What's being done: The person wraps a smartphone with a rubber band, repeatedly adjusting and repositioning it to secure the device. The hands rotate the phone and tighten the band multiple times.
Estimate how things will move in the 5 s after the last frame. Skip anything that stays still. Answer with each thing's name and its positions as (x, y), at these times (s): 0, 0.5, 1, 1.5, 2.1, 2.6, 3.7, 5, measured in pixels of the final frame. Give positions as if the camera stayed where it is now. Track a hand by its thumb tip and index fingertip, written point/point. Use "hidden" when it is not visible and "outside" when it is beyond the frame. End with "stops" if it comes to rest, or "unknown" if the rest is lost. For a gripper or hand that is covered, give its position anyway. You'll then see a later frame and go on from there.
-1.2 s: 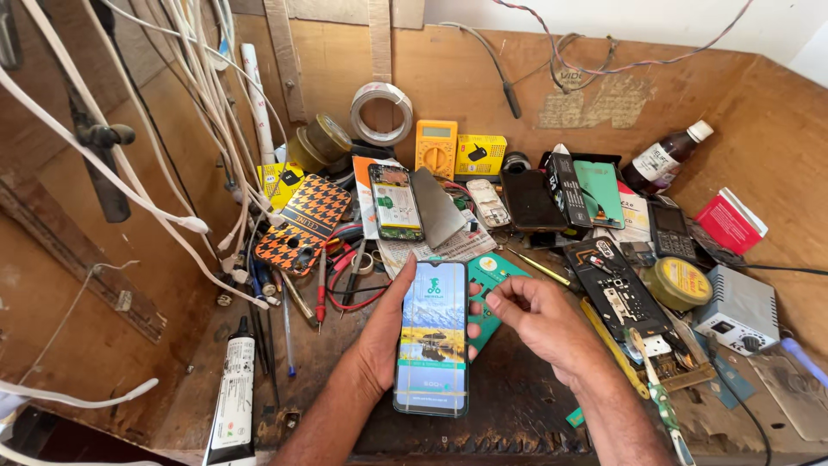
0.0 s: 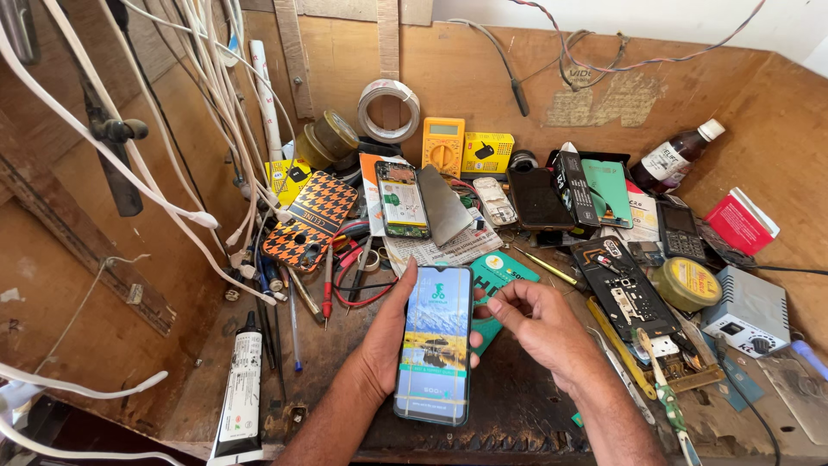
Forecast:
teal smartphone with lit screen: (435, 344) (425, 352) (451, 375) (431, 338) (461, 365) (457, 354) (448, 307) (456, 303)
thin tan rubber band: (479, 303) (487, 315) (509, 280) (513, 349) (529, 307) (480, 332) (473, 276) (466, 273)
left hand: (408, 258)/(478, 292) (414, 265)/(474, 302) (491, 379)/(498, 360) (459, 326)/(483, 293) (507, 401)/(513, 370) (491, 378)/(500, 340) (452, 247)/(487, 282) (472, 325)/(475, 298)
right hand: (493, 307)/(490, 317) (506, 316)/(511, 324) (540, 259)/(513, 262) (565, 341)/(576, 374) (557, 293)/(547, 304) (486, 351)/(483, 338) (501, 253)/(486, 263) (483, 276)/(487, 270)

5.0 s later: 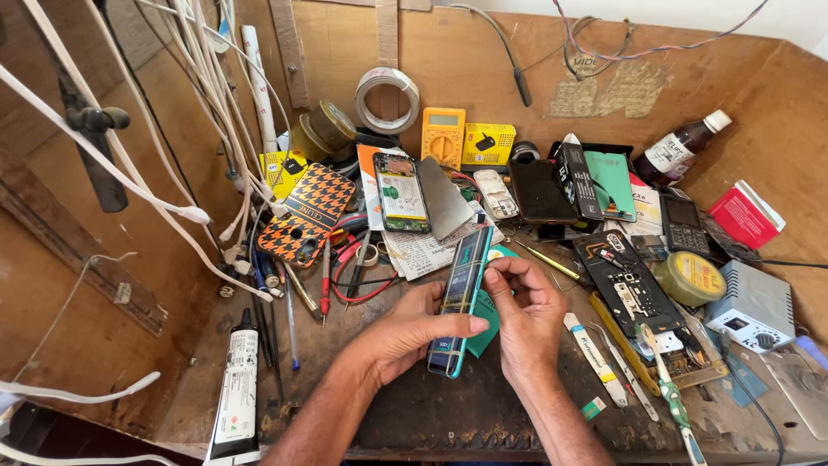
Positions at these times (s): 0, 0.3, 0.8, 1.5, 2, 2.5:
teal smartphone with lit screen: (461, 302) (460, 308) (462, 311) (464, 313) (482, 306) (477, 314)
thin tan rubber band: (471, 271) (470, 276) (470, 278) (472, 282) (490, 286) (490, 290)
left hand: (478, 325)/(480, 296) (479, 330)/(480, 303) (484, 334)/(485, 306) (488, 339)/(486, 310) (492, 354)/(456, 287) (487, 333)/(456, 268)
right hand: (488, 273)/(492, 267) (487, 281)/(492, 275) (493, 287)/(498, 279) (499, 294)/(502, 285) (567, 226)/(492, 228) (543, 234)/(491, 232)

